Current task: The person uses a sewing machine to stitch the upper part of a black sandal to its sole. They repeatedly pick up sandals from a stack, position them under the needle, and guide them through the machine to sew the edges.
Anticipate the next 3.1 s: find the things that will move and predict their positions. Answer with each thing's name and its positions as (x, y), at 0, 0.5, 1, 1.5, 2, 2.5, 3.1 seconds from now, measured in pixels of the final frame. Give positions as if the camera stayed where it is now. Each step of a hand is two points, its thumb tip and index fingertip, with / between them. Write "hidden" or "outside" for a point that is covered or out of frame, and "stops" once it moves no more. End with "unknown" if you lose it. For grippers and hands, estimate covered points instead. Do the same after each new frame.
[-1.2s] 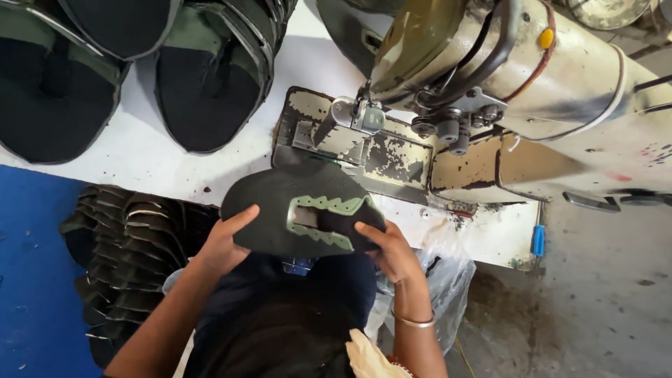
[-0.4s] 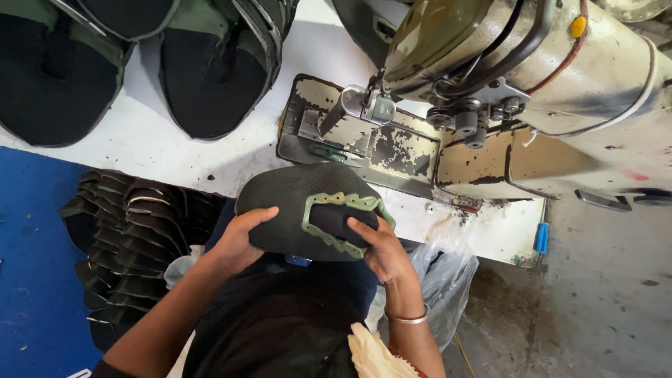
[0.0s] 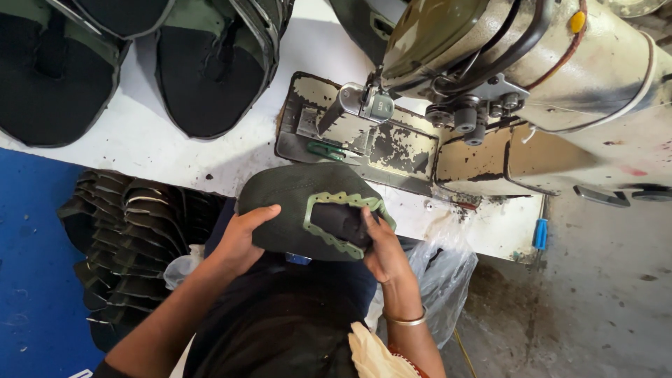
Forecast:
black shoe upper with green eyelet trim: (313, 212) (360, 164) (358, 130) (350, 124) (358, 124) (358, 119) (363, 113)
dark metal sewing machine lever: (602, 196) (602, 196) (602, 196) (602, 196) (563, 210) (596, 204) (574, 202)
left hand: (275, 210)/(289, 198) (323, 158)/(332, 146) (332, 113)/(342, 102) (347, 147)/(343, 131) (349, 147)/(347, 128) (354, 134)/(351, 115) (359, 134)/(354, 114)
right hand: (368, 209)/(350, 204) (429, 177)/(409, 169) (460, 133)/(428, 122) (476, 177)/(487, 166) (540, 205)/(546, 214) (580, 192)/(580, 204) (547, 201)/(551, 207)

